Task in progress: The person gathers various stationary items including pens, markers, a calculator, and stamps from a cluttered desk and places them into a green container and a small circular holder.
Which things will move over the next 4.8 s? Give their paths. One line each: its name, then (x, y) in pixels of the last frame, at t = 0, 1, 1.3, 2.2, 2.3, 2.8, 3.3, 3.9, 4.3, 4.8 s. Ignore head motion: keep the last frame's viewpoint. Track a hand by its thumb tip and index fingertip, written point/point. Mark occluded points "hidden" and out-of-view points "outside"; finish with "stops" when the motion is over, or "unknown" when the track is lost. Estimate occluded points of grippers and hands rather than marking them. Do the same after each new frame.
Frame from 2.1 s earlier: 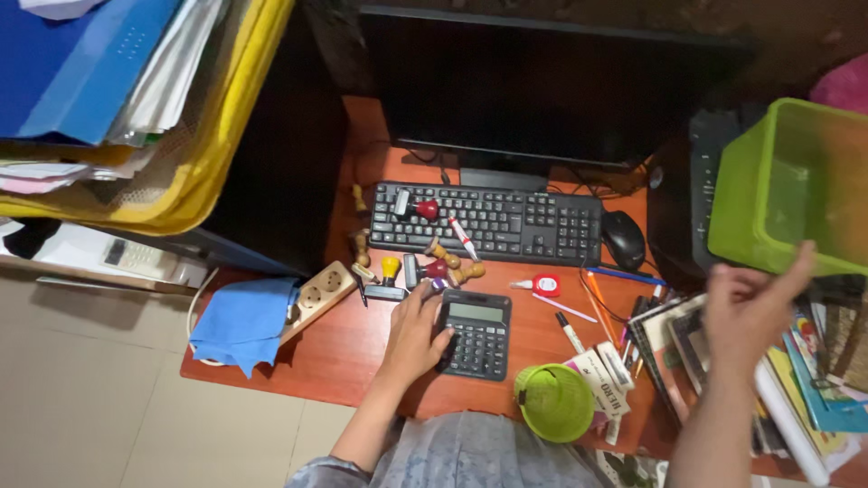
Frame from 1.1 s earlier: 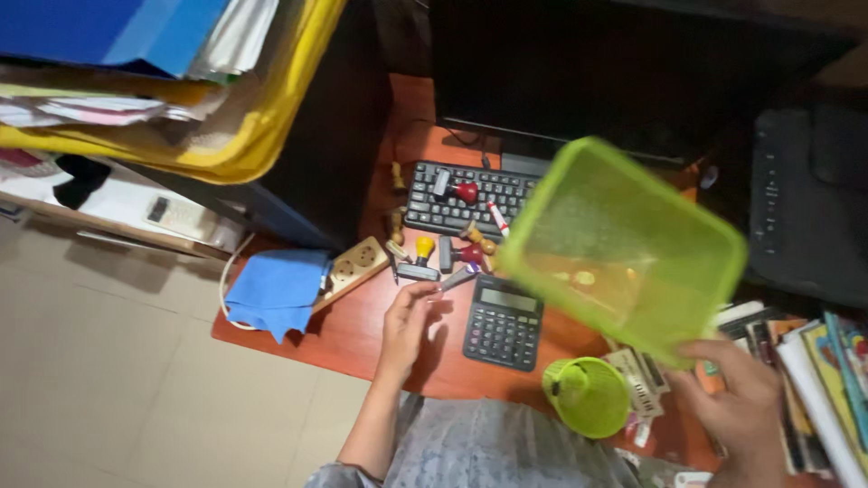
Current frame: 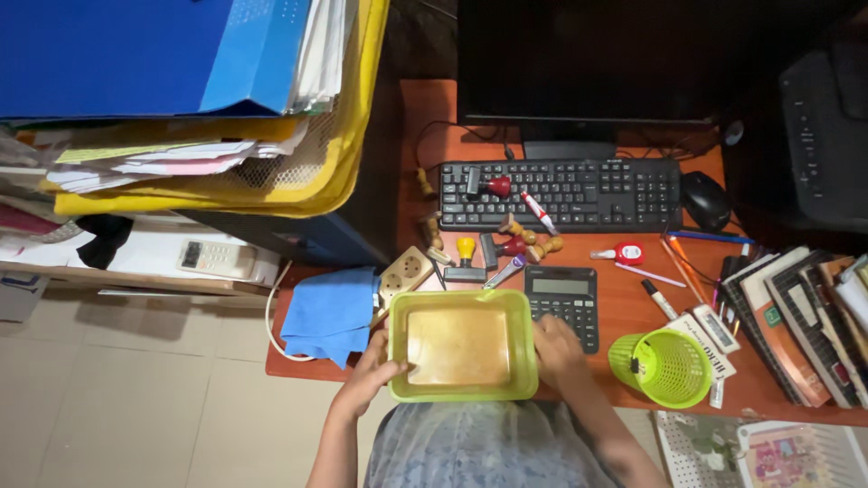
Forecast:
green rectangular plastic container: (461, 346) (483, 344) (483, 343) (484, 338) (485, 337) (492, 335) (484, 338) stops
wooden-handled stamp: (544, 249) (544, 249) (544, 249) (535, 249) (534, 248) (548, 245) (514, 310) (501, 308) stops
left hand: (403, 364)/(402, 337) (419, 340)/(421, 315) (417, 339)/(419, 315) (426, 323)/(410, 305) (428, 320)/(411, 302) (445, 307)/(432, 289) (428, 304)/(423, 282) stops
right hand: (526, 342)/(526, 326) (557, 330)/(551, 308) (594, 312)/(593, 280) (553, 246)/(540, 234) (554, 247)/(540, 237) (559, 255)/(554, 234) (536, 316)/(529, 301) (514, 327)/(514, 329) (536, 261)/(535, 254) (516, 243)/(522, 236)

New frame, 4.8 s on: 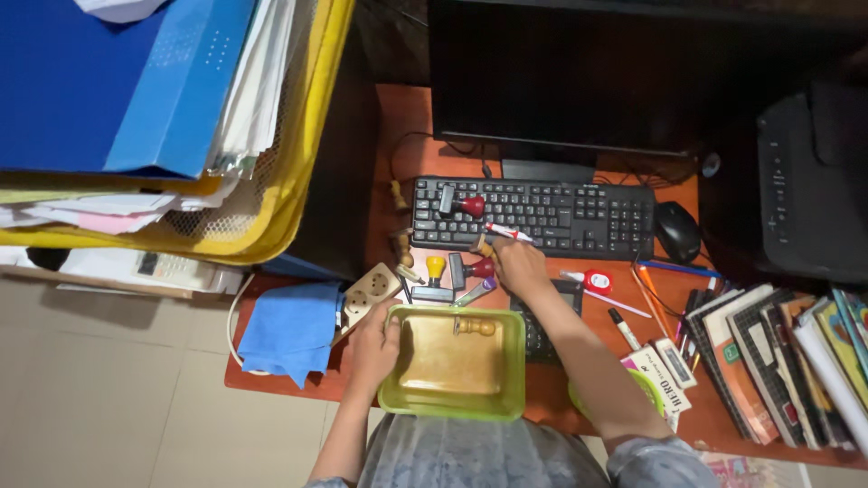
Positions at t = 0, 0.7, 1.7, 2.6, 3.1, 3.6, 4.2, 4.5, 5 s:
wooden-handled stamp with triangular base: (484, 248) (510, 292) (474, 347) stops
red-handled stamp with long dark base: (472, 270) (472, 270) (472, 270) (488, 283) (486, 314) (510, 311) (509, 322) (492, 351) (468, 373)
left hand: (394, 318)/(397, 301) (423, 319)/(417, 298) (412, 320)/(408, 304) (459, 315)/(440, 277) (464, 322)/(462, 296) (488, 324)/(484, 296) (475, 333)/(469, 310) (431, 323)/(427, 307) (421, 315)/(419, 303)
right hand: (494, 257)/(500, 251) (515, 309)/(511, 286) (504, 285)/(501, 277) (498, 292)/(500, 267) (506, 328)/(503, 299) (531, 323)/(527, 294) (529, 331)/(523, 303) (508, 352)/(499, 329) (480, 372)/(486, 360)

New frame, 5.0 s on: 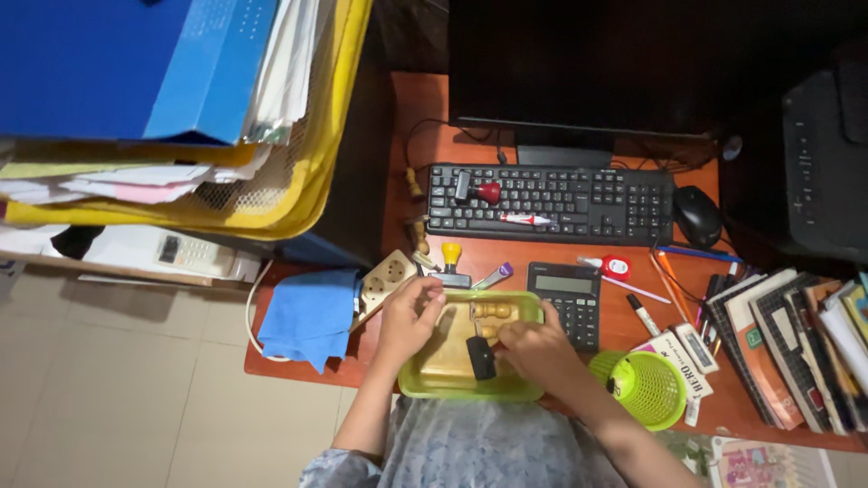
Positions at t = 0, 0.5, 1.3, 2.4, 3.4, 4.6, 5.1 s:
red and white correction pen: (525, 220) (525, 220) (514, 216) (488, 308) (628, 274) (627, 285) (627, 285)
red-handled stamp with short grey base: (477, 190) (477, 190) (477, 190) (477, 190) (477, 190) (486, 259) (505, 297)
left hand: (441, 297)/(439, 285) (441, 284)/(439, 273) (441, 283)/(439, 271) (461, 316)/(462, 308) (448, 297)/(446, 289) (469, 285)/(455, 250) (481, 309)/(481, 271)
right hand: (499, 353)/(505, 341) (503, 344)/(504, 347) (531, 228)/(529, 218) (522, 310)/(516, 298) (657, 280)/(650, 274) (502, 268)/(491, 247) (520, 311)/(519, 288)

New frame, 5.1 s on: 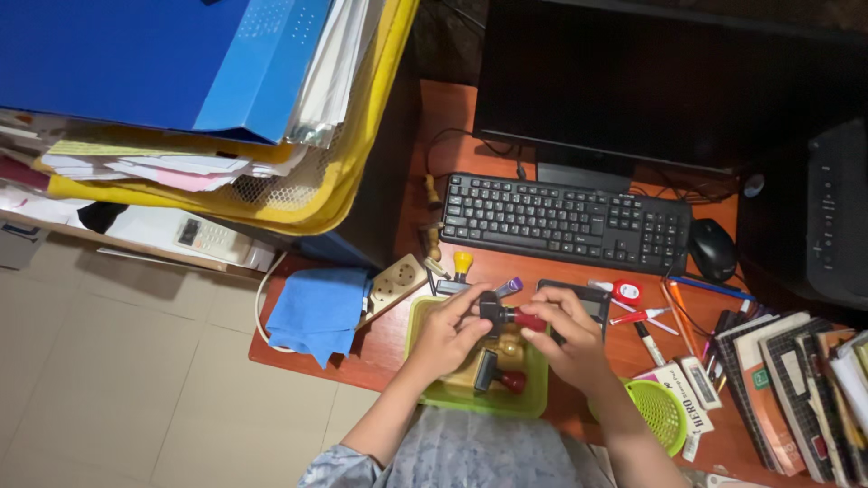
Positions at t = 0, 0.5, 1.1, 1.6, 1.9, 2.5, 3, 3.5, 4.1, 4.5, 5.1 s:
red-handled stamp with short grey base: (511, 316) (504, 318) (495, 319) (461, 324) (449, 326) (435, 321) (443, 313) stops
yellow-handled stamp: (460, 272) (460, 272) (460, 272) (460, 272) (460, 272) (460, 272) (460, 272) (468, 264) (527, 257) (539, 284) (451, 339)
left hand: (486, 325)/(489, 287) (484, 338)/(477, 301) (421, 308)/(419, 292) (424, 315)/(422, 304) (425, 316)/(422, 304) (420, 315)/(419, 305) (421, 316)/(418, 303) (430, 317)/(424, 301) (439, 320)/(438, 301) (441, 324)/(440, 301) (426, 313)/(429, 301)
right hand: (525, 332)/(526, 308) (521, 333)/(523, 318) (512, 327)/(510, 300) (468, 340)/(477, 320) (459, 340)/(466, 326) (430, 329)/(443, 313) (453, 284)/(457, 280) (462, 256)/(472, 240) (545, 258)/(537, 231) (560, 286)/(548, 261) (446, 354)/(456, 330)

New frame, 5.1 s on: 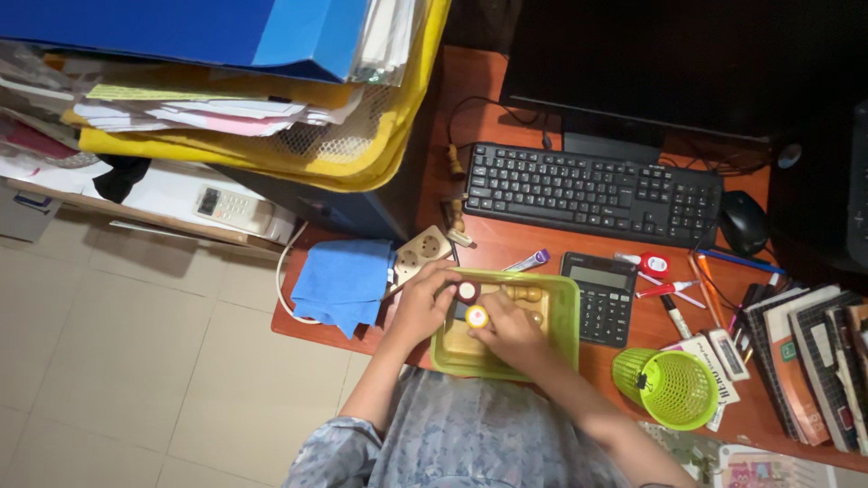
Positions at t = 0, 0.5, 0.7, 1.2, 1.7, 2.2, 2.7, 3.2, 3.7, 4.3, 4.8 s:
wooden-handled stamp: (457, 216) (457, 216) (457, 216) (459, 207) (504, 205) (483, 271) (464, 331) (455, 342) stops
small white eraser: (461, 237) (461, 237) (461, 237) (498, 228) (532, 219) (524, 323) (472, 343) (474, 341) (573, 246) (585, 243) (558, 287)
wooden-handled stamp: (454, 161) (454, 161) (454, 161) (454, 161) (454, 161) (454, 161) (454, 161) (454, 161) (454, 152) (502, 183) (523, 293)
left hand: (452, 289)/(455, 278) (453, 288)/(453, 275) (456, 279)/(456, 267) (459, 277)/(459, 260) (460, 273)/(459, 262) (461, 279)/(461, 268) (444, 285)/(443, 272) (446, 279)/(445, 267) (474, 189)/(468, 154) (500, 208)/(494, 186) (510, 309)/(511, 286)
right hand: (472, 330)/(482, 307) (492, 315)/(495, 303) (522, 278)/(521, 271) (465, 244)/(458, 226) (529, 225)/(518, 217) (509, 339)/(508, 328) (464, 350)/(459, 334) (471, 351)/(466, 330) (585, 238)/(568, 227) (574, 248)/(569, 232) (532, 297)/(529, 285)

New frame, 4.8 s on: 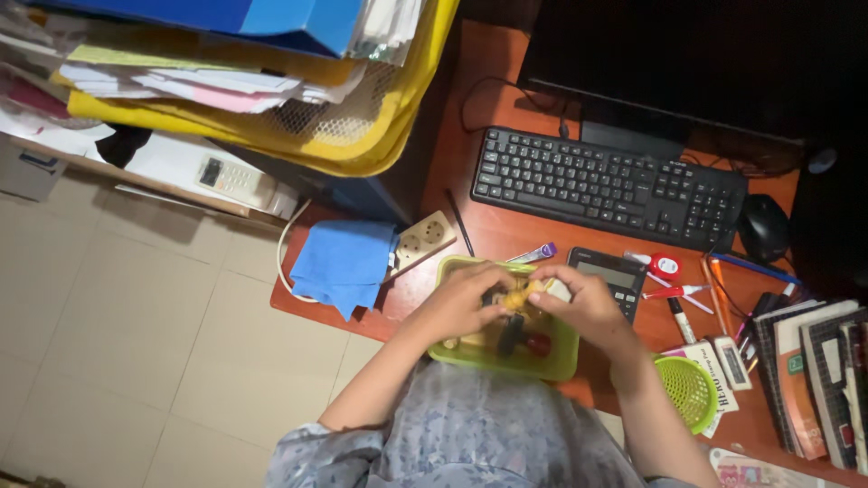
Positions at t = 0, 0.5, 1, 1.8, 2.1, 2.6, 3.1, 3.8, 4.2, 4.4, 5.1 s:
wooden-handled stamp with triangular base: (523, 310) (523, 310) (523, 310) (514, 303) (512, 288) (490, 276) (506, 288) (503, 284) stops
small white eraser: (557, 290) (498, 327) hidden hidden (529, 295) hidden hidden hidden (560, 253) (565, 242) (546, 260)
wooden-handled stamp: (521, 294) hidden hidden (483, 327) stops
slim clear case with purple cap: (533, 255) (533, 255) (533, 255) (533, 255) (533, 255) (533, 255) (533, 255) (533, 255) (533, 255) (533, 255) (544, 233)
thin black pencil: (460, 224) (460, 224) (460, 224) (460, 224) (460, 224) (460, 224) (460, 224) (460, 224) (470, 235) (468, 237) (498, 209)
left hand: (506, 309)/(509, 285) (475, 331)/(471, 333) (463, 327)/(460, 328) (473, 317)/(470, 313) (500, 312)/(502, 286) (489, 284)/(493, 267) (493, 293)/(499, 287) (505, 288)/(502, 282) (467, 216)/(465, 210) (459, 214)/(462, 215) (472, 207)/(474, 204)
right hand: (531, 297)/(529, 284) (491, 335)/(482, 319) (488, 339)/(476, 322) (521, 309)/(522, 303) (509, 301)/(513, 285) (532, 296)/(530, 287) (539, 302)/(539, 296) (524, 295)/(531, 283) (567, 247)/(566, 239) (569, 235)/(564, 228) (561, 242)/(558, 228)

